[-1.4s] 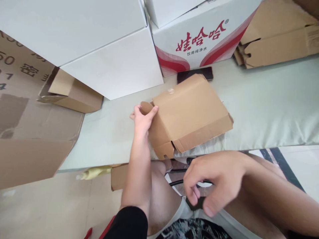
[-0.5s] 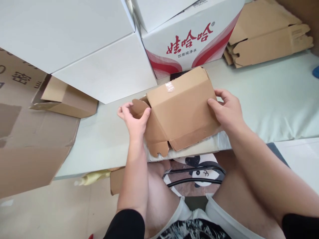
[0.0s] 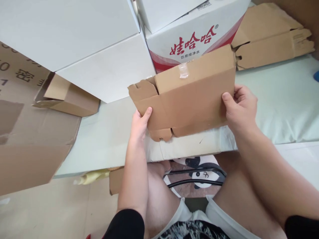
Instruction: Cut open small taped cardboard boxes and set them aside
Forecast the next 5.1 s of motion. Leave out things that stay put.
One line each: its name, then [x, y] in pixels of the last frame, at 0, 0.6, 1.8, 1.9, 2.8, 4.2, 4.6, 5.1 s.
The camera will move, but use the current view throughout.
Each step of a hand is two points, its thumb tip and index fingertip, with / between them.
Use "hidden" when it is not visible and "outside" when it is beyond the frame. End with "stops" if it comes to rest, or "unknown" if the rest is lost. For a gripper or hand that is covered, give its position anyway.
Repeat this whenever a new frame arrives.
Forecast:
flattened brown cardboard box: [184, 96] [161, 94] outside outside [251, 42] stops
left hand: [151, 106]/[147, 105] [125, 102]/[124, 105] [151, 108]/[151, 112] [149, 109]/[149, 112] [157, 122]/[156, 121] [112, 119]/[113, 117] [120, 118]/[120, 118] [74, 126]/[97, 131]
right hand: [221, 94]/[222, 91] [199, 115]/[194, 111] outside [308, 4]/[293, 9] [163, 116]/[158, 118] [106, 116]/[101, 108] [109, 113]/[107, 105] [120, 120]/[120, 118]

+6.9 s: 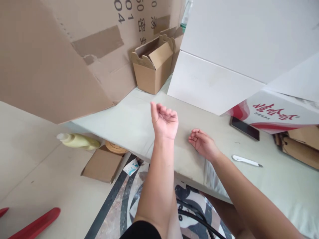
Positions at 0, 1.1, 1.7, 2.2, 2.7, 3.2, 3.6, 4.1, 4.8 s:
small taped cardboard box: [153, 66] [156, 71] [219, 131] [247, 142] [256, 147] [241, 145] [237, 145] [234, 143] [238, 148]
left hand: [154, 102]/[159, 107] [145, 98]/[142, 103] [200, 110]/[200, 110] [237, 112]/[232, 110] unknown
right hand: [195, 133]/[193, 132] [162, 81]/[158, 85] [267, 163]/[260, 161] [283, 171]/[279, 175] [277, 174]/[287, 164] [264, 168]/[298, 163] [262, 166]/[277, 154] [260, 168]/[260, 159] [262, 168]/[271, 158]

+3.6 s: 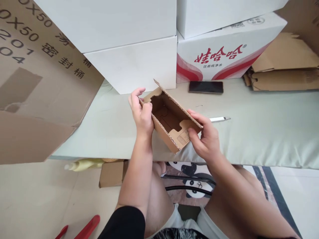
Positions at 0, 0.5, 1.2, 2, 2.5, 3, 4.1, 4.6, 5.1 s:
small taped cardboard box: [168, 118] [170, 119] [174, 117] [168, 112] [184, 99] [208, 99] [199, 119] [203, 124] [224, 127]
white utility knife: [218, 119] [218, 119] [218, 119] [218, 119] [218, 119] [218, 119] [218, 119] [206, 114] [273, 102]
left hand: [149, 100]/[144, 90] [154, 98]/[150, 91] [168, 108]/[163, 100] [148, 103]/[145, 92] [154, 110]/[159, 108] unknown
right hand: [190, 128]/[188, 114] [186, 132]/[178, 125] [188, 131]/[187, 120] [193, 115]/[190, 111] [193, 123]/[191, 108] [203, 115]/[194, 114] [216, 117]/[207, 109] [215, 118]/[209, 113] [287, 95]/[282, 98]

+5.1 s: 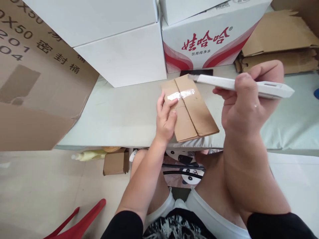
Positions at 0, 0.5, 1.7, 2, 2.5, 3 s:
white utility knife: [242, 86] [222, 101] [215, 103] [213, 103] [208, 106] [209, 108]
left hand: [175, 112]/[176, 101] [177, 96]/[181, 100] [173, 99]/[180, 99] stops
right hand: [239, 75]/[238, 79] [198, 92]/[200, 94] unknown

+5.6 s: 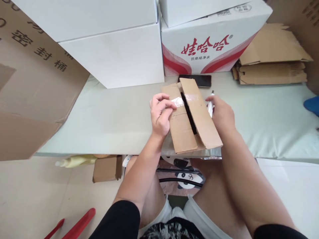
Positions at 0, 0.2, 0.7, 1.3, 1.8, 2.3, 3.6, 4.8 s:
small taped cardboard box: [191, 116] [190, 116] [190, 115] [180, 110] [197, 98] [193, 118] [198, 138] [189, 128]
white utility knife: [211, 106] [207, 106] [204, 99] hidden hidden hidden hidden hidden
left hand: [169, 107]/[174, 111] [169, 107]/[173, 112] [168, 106]/[173, 110] [159, 104]/[162, 106] [137, 91]/[144, 92] [146, 113]/[153, 106] unknown
right hand: [205, 110]/[204, 103] [202, 114]/[199, 106] [214, 95]/[210, 85] [192, 135]/[183, 109] [256, 88]/[234, 87] [243, 89]/[228, 86] [246, 95]/[216, 112] [245, 90]/[229, 87]

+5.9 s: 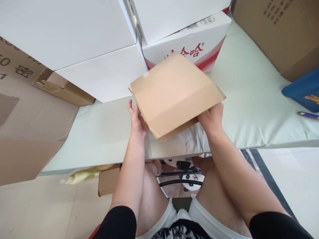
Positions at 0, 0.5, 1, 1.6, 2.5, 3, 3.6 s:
small taped cardboard box: [175, 96] [174, 88] [184, 89] [182, 90] [175, 125] [167, 101] [140, 86]
left hand: [137, 102]/[135, 98] [164, 112]/[147, 100] [160, 117]/[152, 100] [141, 106]/[135, 107] [142, 112]/[132, 101] [110, 108]/[125, 108] [108, 105]/[109, 106]

